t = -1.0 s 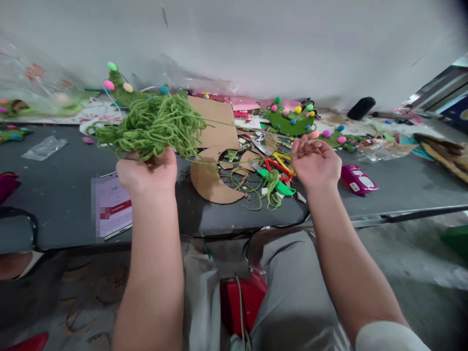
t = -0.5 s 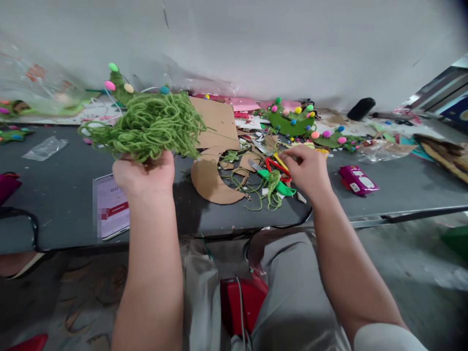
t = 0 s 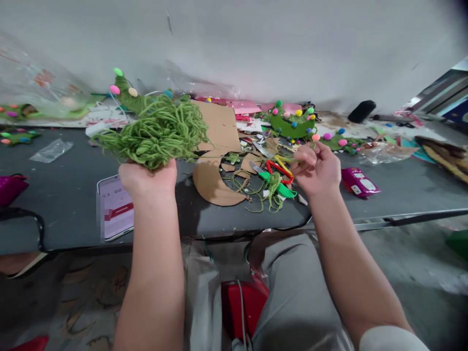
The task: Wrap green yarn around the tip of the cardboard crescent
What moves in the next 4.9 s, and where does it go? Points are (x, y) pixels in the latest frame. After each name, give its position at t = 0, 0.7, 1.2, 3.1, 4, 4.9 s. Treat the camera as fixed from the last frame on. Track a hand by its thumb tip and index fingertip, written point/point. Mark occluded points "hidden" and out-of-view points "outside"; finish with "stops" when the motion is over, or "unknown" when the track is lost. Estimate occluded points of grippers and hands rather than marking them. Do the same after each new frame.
large green yarn bundle: hidden (162, 130) (160, 133) hidden (191, 160) (191, 161)
small coil of green yarn: (301, 161) (293, 159) (314, 152) hidden (288, 166) (304, 182)
right hand: (314, 139)/(318, 155) (293, 145)/(296, 159) (320, 142)/(324, 154) (228, 166)/(227, 174) (297, 157)/(296, 174) (288, 174)/(301, 184)

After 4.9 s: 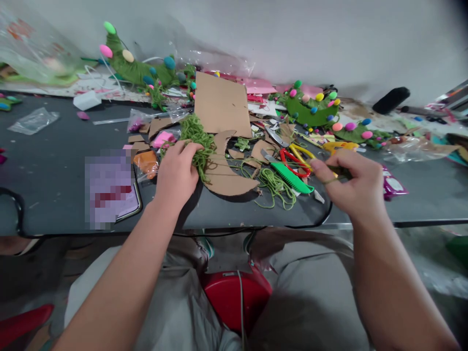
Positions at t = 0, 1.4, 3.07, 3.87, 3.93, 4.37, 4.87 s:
small coil of green yarn: (333, 175) (375, 176) (368, 165) (343, 171) (348, 169) (373, 174) (341, 176)
right hand: (312, 165)/(328, 178) (322, 158)/(320, 171) (377, 145)/(365, 153) (331, 165)/(325, 166) (345, 158)/(334, 159) (377, 146)/(360, 168) (331, 179)/(326, 179)

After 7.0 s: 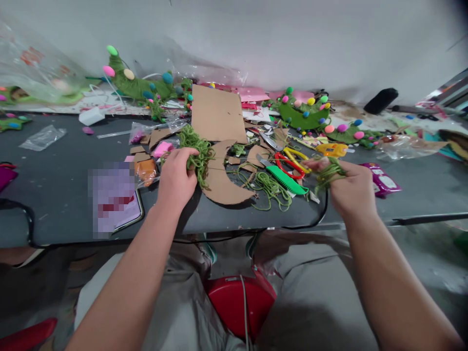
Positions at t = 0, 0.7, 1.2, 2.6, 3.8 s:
small coil of green yarn: (329, 175) (311, 188) (346, 168) (311, 185) (413, 189)
left hand: (187, 169)/(199, 155) (189, 170)/(201, 155) (188, 170)/(200, 153) (202, 173)/(208, 152) (201, 165)/(207, 158)
right hand: (319, 163)/(311, 166) (293, 191)/(304, 196) (337, 153)/(326, 162) (294, 183)/(305, 194) (402, 185)/(406, 194)

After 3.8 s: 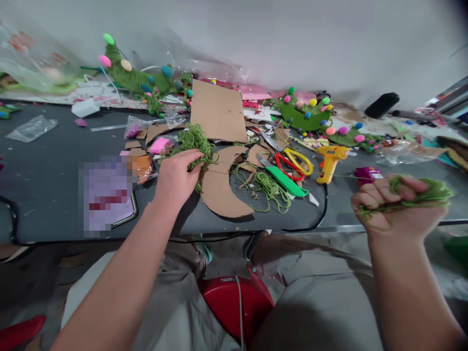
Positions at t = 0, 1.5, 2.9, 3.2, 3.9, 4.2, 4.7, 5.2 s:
large green yarn bundle: (193, 146) (191, 146) hidden (77, 138) stops
small coil of green yarn: (417, 195) (444, 202) (454, 188) hidden (350, 153) (350, 149) (389, 62) (408, 58)
right hand: (406, 191)/(409, 200) (467, 186)/(464, 202) (395, 161)/(380, 181) unknown

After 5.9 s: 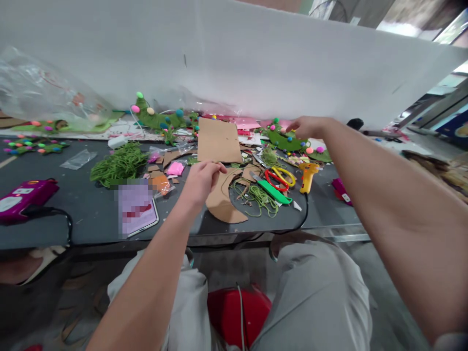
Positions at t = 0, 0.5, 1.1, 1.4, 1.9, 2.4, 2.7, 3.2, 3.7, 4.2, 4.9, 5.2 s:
cardboard crescent: (218, 199) (218, 199) (218, 199) (218, 199) (218, 199) (218, 199) (222, 205) (233, 230) (212, 210) (220, 192) (234, 235) (234, 238)
left hand: (221, 167)/(224, 173) (228, 176)/(230, 186) (221, 181)/(215, 173) (251, 187)/(235, 153) (210, 159)/(258, 154) (227, 180)/(218, 172) (232, 185)/(219, 173) (240, 204)/(229, 176) (215, 183)/(193, 164) (221, 185)/(201, 164) (248, 215)/(239, 187) (242, 203)/(235, 201)
right hand: (296, 133)/(289, 133) (229, 189)/(219, 181) (273, 179)/(272, 184) (264, 179)/(266, 183) (246, 242)/(237, 247) (264, 172)/(262, 167) (259, 176)/(257, 176) (256, 177)/(252, 186) (247, 209)/(244, 210) (258, 209)/(257, 211) (256, 203)/(254, 200) (252, 204)/(254, 210)

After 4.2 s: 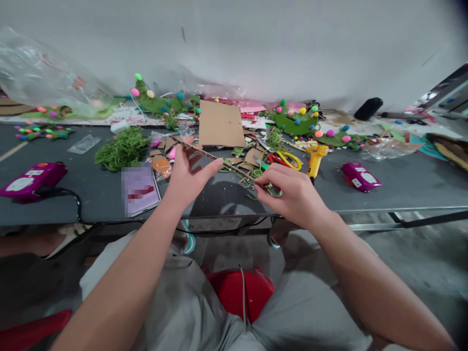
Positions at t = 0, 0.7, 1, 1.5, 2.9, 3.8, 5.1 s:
cardboard crescent: (214, 161) (229, 205) (230, 211) (225, 224) (236, 218) (229, 231) (221, 238)
left hand: (220, 163)/(199, 142) (248, 194)/(239, 165) (242, 182)/(235, 181) (244, 197)/(239, 191) (249, 186)/(238, 194) (256, 205)/(241, 209) (254, 209)/(237, 212)
right hand: (259, 188)/(257, 190) (256, 180)/(255, 179) (253, 182)/(255, 189) (264, 189)/(264, 191) (250, 197)/(253, 198) (260, 195)/(259, 196) (258, 198)/(261, 199)

